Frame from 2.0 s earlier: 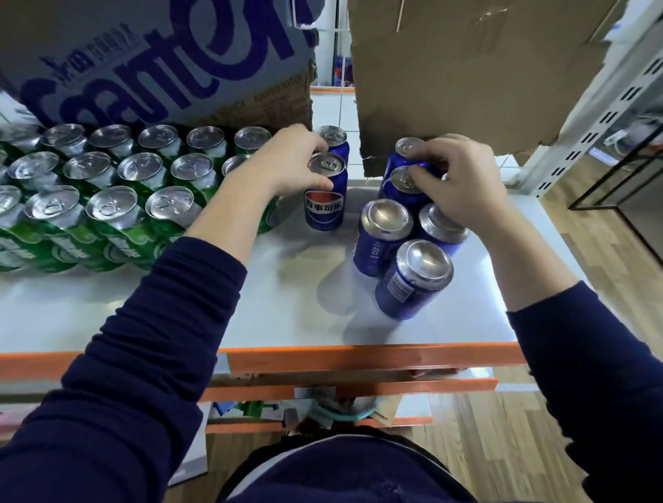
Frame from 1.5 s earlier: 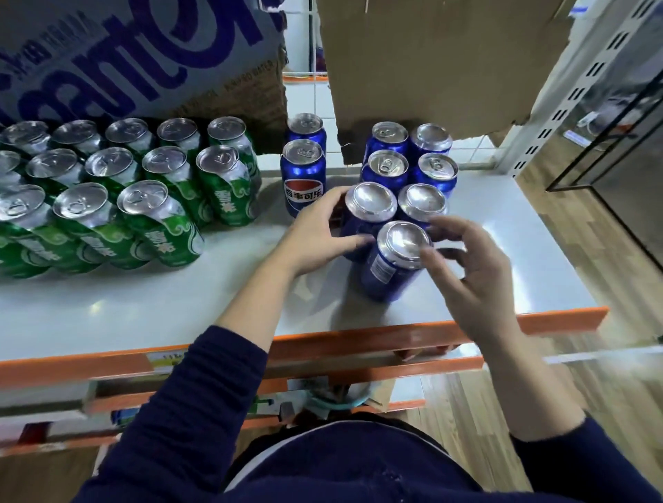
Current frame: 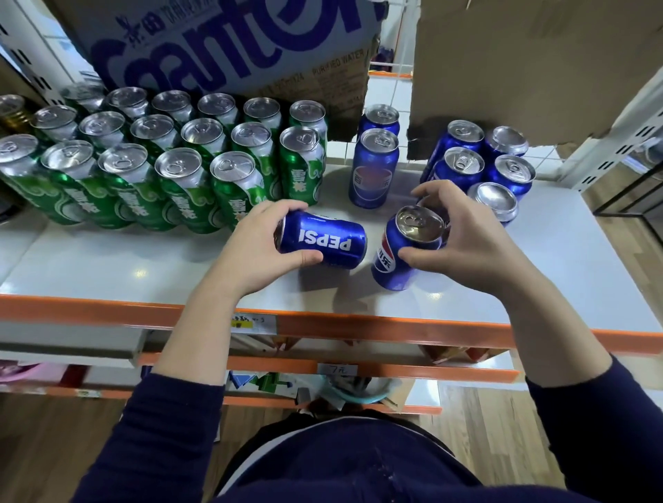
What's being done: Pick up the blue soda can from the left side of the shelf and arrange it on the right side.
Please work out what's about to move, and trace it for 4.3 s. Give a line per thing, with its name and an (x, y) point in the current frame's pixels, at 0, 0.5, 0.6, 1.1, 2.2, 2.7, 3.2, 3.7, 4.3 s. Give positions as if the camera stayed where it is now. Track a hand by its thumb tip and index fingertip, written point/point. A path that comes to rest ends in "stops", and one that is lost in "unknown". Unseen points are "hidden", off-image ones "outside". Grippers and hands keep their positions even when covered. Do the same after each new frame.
blue Pepsi can: (322, 240) (369, 216) (372, 214) (379, 199) (387, 199) stops
blue Pepsi can: (406, 247) (415, 252) (417, 253) (416, 255) (418, 130) (415, 144) (422, 124) stops
blue Pepsi can: (491, 204) (491, 204) (491, 204) (491, 204) (491, 204) (491, 204) (502, 219) (541, 249) (521, 270)
blue Pepsi can: (457, 169) (457, 169) (457, 169) (457, 169) (457, 169) (457, 169) (457, 169) (456, 189) (448, 202)
left hand: (320, 256)/(307, 206) (360, 222)/(399, 182) (383, 228)/(402, 178) (381, 202)/(389, 158) (368, 257)/(357, 245) (367, 256)/(362, 248) (442, 173)/(456, 160) (484, 186)/(451, 165) (487, 202)/(451, 173)
right hand: (400, 253)/(411, 194) (412, 263)/(413, 208) (414, 265)/(416, 209) (414, 260)/(419, 210) (422, 117)/(425, 90) (438, 129)/(437, 106) (472, 219)/(482, 183) (530, 265)/(521, 224) (502, 253)/(499, 216)

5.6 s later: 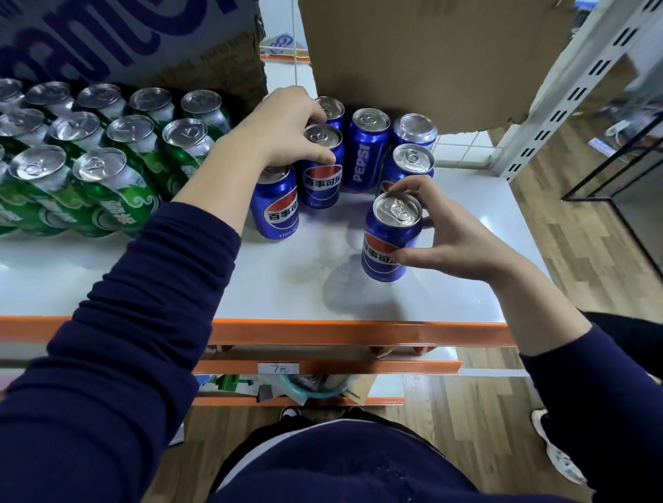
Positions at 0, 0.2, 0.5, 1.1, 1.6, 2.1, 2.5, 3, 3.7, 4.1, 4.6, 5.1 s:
blue Pepsi can: (390, 236) (393, 239) (389, 237) (320, 200) stops
blue Pepsi can: (321, 166) (321, 167) (320, 166) (322, 144) stops
blue Pepsi can: (366, 148) (366, 148) (366, 148) (366, 148) (366, 148) (368, 149) (367, 153) (366, 148) (372, 138) (372, 114) stops
blue Pepsi can: (407, 168) (407, 168) (407, 168) (407, 168) (395, 190) (405, 186) (427, 192) (428, 190) (429, 191) (374, 159) (373, 152) (373, 152)
blue Pepsi can: (413, 133) (413, 133) (413, 133) (413, 133) (413, 133) (413, 133) (413, 133) (413, 133) (413, 133) (413, 133) (404, 159) (426, 195)
left hand: (336, 156)/(319, 127) (334, 158)/(319, 127) (315, 139)/(300, 112) (252, 253)/(243, 241) (292, 241)/(296, 234) (380, 115)/(373, 92) (368, 144)/(379, 121) (383, 143)/(368, 110) (372, 118)/(360, 95) (358, 274)/(354, 263) (343, 279)/(342, 270) (343, 275)/(342, 265)
right hand: (390, 256)/(390, 198) (395, 257)/(387, 204) (374, 246)/(378, 200) (310, 208)/(314, 153) (373, 155)/(379, 142) (396, 190)/(413, 148) (418, 197)/(428, 160) (415, 198)/(428, 159) (421, 185)/(428, 164) (373, 150)/(379, 133) (403, 134)/(408, 117) (424, 221)/(449, 184)

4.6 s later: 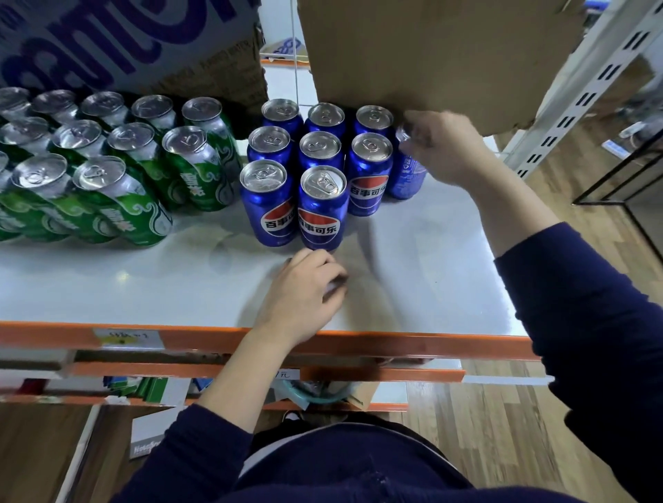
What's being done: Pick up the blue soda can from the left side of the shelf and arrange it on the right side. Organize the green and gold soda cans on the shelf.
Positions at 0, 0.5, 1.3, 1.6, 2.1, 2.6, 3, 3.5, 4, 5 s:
blue Pepsi can: (407, 166) (429, 202) (390, 230) (382, 242) (385, 213) (370, 208) stops
left hand: (343, 287)/(342, 278) (343, 283)/(342, 273) (331, 285)/(332, 276) (330, 286)/(331, 276) (321, 284)/(319, 275) (321, 283)/(320, 272) (342, 209)/(347, 207) (333, 111)/(333, 109) (333, 122)/(335, 122) (315, 174)/(309, 152)
right hand: (406, 140)/(412, 123) (427, 228)/(453, 191) (406, 228)/(422, 179) (378, 245)/(393, 219) (369, 230)/(397, 181) (361, 229)/(383, 177) (406, 145)/(400, 160) (384, 124)/(376, 143) (394, 144)/(383, 158) (386, 224)/(402, 203)

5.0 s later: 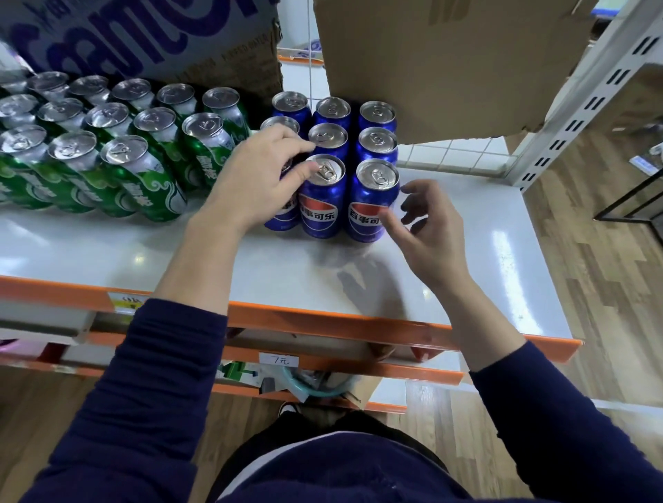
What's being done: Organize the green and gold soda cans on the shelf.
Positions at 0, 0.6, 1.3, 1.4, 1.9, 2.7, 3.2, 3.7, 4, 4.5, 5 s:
green Sprite can: (144, 177) (143, 180) (154, 183) (155, 183) (145, 180) (155, 179) (165, 180) (150, 181) (155, 176) stops
left hand: (316, 161)/(313, 141) (149, 169)/(142, 139) (133, 132)/(140, 112) (134, 131)/(140, 113) (137, 182)/(131, 139) (70, 178)/(58, 136) (88, 187)/(77, 134) (70, 182)/(64, 128) outside outside outside
right hand: (383, 214)/(400, 195) (207, 164)/(194, 145) (194, 96)/(240, 104) (191, 95)/(239, 107) (193, 158)/(224, 146) (125, 207)/(168, 173) (129, 198)/(169, 170) (122, 199)/(158, 183) (7, 166)/(27, 147) (6, 169)/(39, 130) outside

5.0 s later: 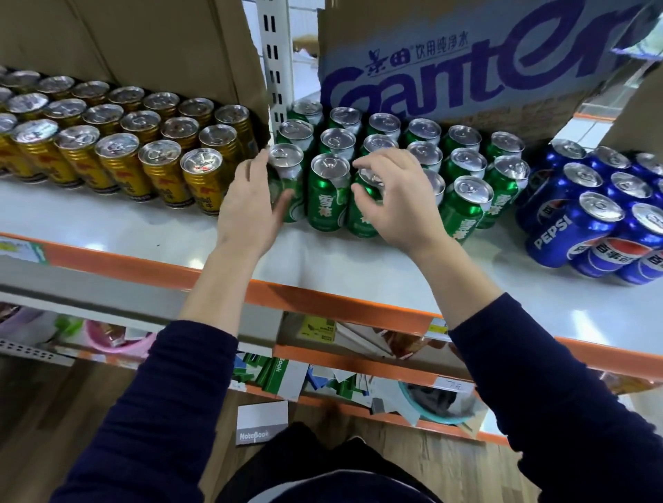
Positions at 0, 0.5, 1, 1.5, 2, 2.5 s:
left hand: (290, 188)/(264, 149) (183, 160)/(173, 136) (157, 175)/(158, 134) (164, 177)/(160, 133) (121, 175)/(118, 123) (116, 170)/(118, 122)
right hand: (358, 184)/(361, 165) (215, 175)/(218, 152) (219, 136)/(241, 138) (193, 193)/(226, 155) (149, 181)/(176, 134) (147, 180)/(171, 140)

